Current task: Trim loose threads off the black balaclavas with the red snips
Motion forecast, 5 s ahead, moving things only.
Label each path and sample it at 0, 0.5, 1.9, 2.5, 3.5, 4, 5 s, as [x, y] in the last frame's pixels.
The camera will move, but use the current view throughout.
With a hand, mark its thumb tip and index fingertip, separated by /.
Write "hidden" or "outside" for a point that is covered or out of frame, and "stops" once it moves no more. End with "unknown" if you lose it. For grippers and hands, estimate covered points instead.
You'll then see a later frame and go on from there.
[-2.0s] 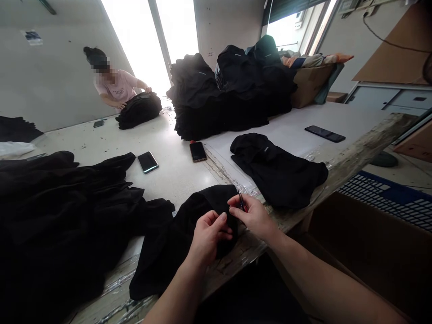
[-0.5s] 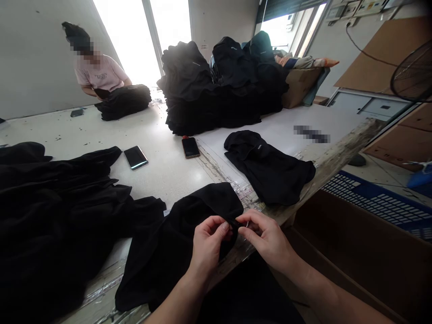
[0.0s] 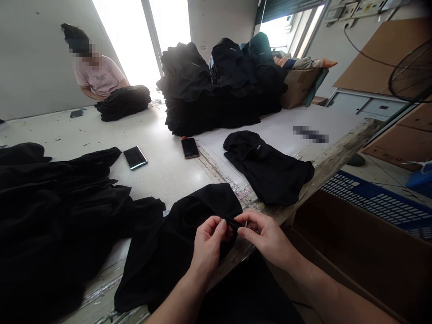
red thread snips: [244, 224] [246, 225] [236, 222] [237, 224] [239, 225] [243, 225] [264, 173]
black balaclava: [173, 243] [173, 244] [172, 245] [172, 244] [172, 243] [175, 243] [168, 203]
left hand: [229, 219]/[231, 228] [233, 223]/[233, 233] [224, 218]/[222, 221] [227, 220]/[224, 225] [230, 223]/[225, 219] [231, 225]/[224, 224] unknown
right hand: [239, 228]/[234, 224] [239, 226]/[238, 226] [234, 223]/[230, 220] [235, 223]/[231, 224] [235, 226]/[231, 222] [237, 226]/[233, 224] [263, 177]/[260, 174]

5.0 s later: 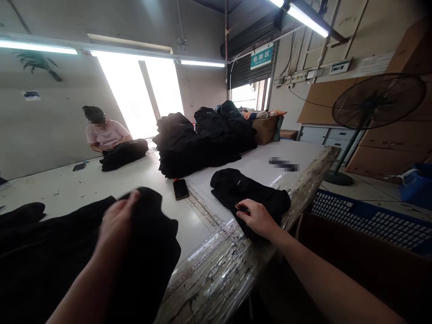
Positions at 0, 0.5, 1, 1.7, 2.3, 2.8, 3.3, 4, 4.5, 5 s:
red thread snips: [240, 208] [246, 175] [240, 179] [216, 195] [179, 217] [194, 213] [208, 208] [205, 203] [193, 280] [185, 306]
black balaclava: [159, 251] [157, 234] [157, 234] [157, 234] [154, 273] [155, 284] [197, 276] [169, 254] [178, 244] [178, 248]
right hand: [239, 212]/[237, 210] [241, 176]/[242, 176] [236, 179]/[238, 177] unknown

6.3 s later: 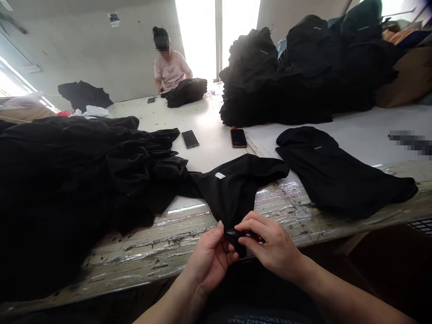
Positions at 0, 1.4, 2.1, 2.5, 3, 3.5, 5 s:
red thread snips: [242, 234] [253, 226] [249, 230] [253, 214] [254, 221] [259, 223] hidden
black balaclava: [234, 186] [248, 193] [249, 192] [256, 199] [255, 196] [254, 197] [249, 212]
left hand: [225, 223]/[229, 232] [232, 219]/[238, 226] [233, 219]/[240, 230] [245, 235]/[243, 228] [243, 233]/[246, 236] [239, 229]/[240, 231] [239, 235]/[242, 233]
right hand: [245, 237]/[237, 234] [249, 230]/[242, 221] [243, 231]/[239, 219] [245, 219]/[249, 229] [250, 216]/[252, 225] [258, 227]/[253, 222] [249, 198]/[254, 206]

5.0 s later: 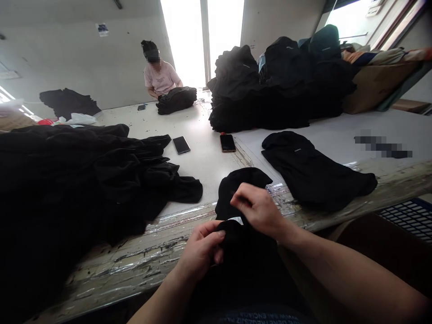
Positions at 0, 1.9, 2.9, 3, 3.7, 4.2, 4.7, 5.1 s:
red thread snips: hidden [298, 152] [247, 190] [250, 196] [257, 185] [261, 186] [243, 197] [243, 198]
black balaclava: [238, 212] [224, 198] [228, 206] [230, 213] [227, 215] [225, 216] [229, 217] [230, 217]
right hand: [234, 196]/[239, 204] [283, 154]/[283, 157] [243, 191]/[244, 192] [248, 200]/[247, 196] [254, 188]/[252, 186] [256, 189]/[256, 184] [245, 201]/[243, 197] [244, 201]/[242, 197]

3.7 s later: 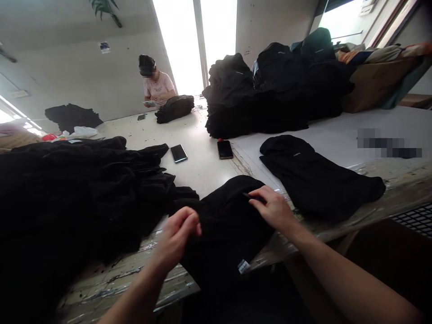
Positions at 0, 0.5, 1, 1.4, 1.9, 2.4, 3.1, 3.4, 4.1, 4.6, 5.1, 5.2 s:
red thread snips: [254, 196] [258, 197] [240, 209] [241, 209] [249, 207] [242, 207] [241, 209] [261, 204] [296, 155] [236, 234] [233, 243] [231, 244]
black balaclava: [224, 229] [221, 230] [227, 230] [228, 230] [229, 229] [227, 230] [221, 228] [219, 231] [222, 186] [218, 201] stops
left hand: [197, 214]/[197, 232] [178, 235]/[179, 240] [229, 211]/[228, 210] [229, 211]/[229, 210] [232, 211]/[229, 204] [228, 197]/[229, 204] [157, 203]/[164, 227] [140, 237]/[147, 232] [160, 179]/[161, 189] [217, 238]/[212, 234] [220, 243]/[216, 237] [220, 243]/[217, 238]
right hand: [251, 199]/[249, 197] [253, 201]/[253, 194] [242, 213]/[240, 209] [241, 213]/[239, 209] [243, 204]/[243, 200] [241, 212]/[239, 207] [238, 211]/[237, 208] [249, 202]/[256, 195] [281, 155]/[280, 149] [233, 238]/[229, 232] [229, 247]/[224, 241] [230, 247]/[224, 242]

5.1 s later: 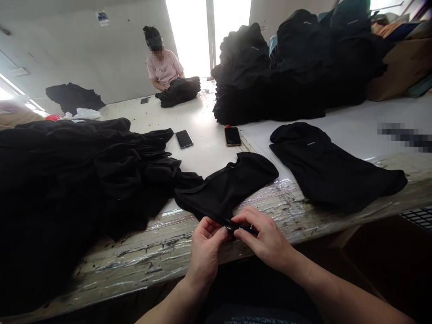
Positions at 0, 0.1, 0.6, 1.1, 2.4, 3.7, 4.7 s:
left hand: [229, 226]/[224, 221] [230, 227]/[226, 222] [233, 233]/[229, 225] [229, 232]/[230, 231] [226, 231]/[228, 234] [223, 231]/[223, 232] [223, 231]/[225, 231]
right hand: [238, 231]/[233, 225] [238, 231]/[233, 226] [238, 233]/[234, 230] [239, 235]/[234, 230] [238, 236]/[232, 230] [236, 234]/[230, 233] [235, 232]/[230, 234]

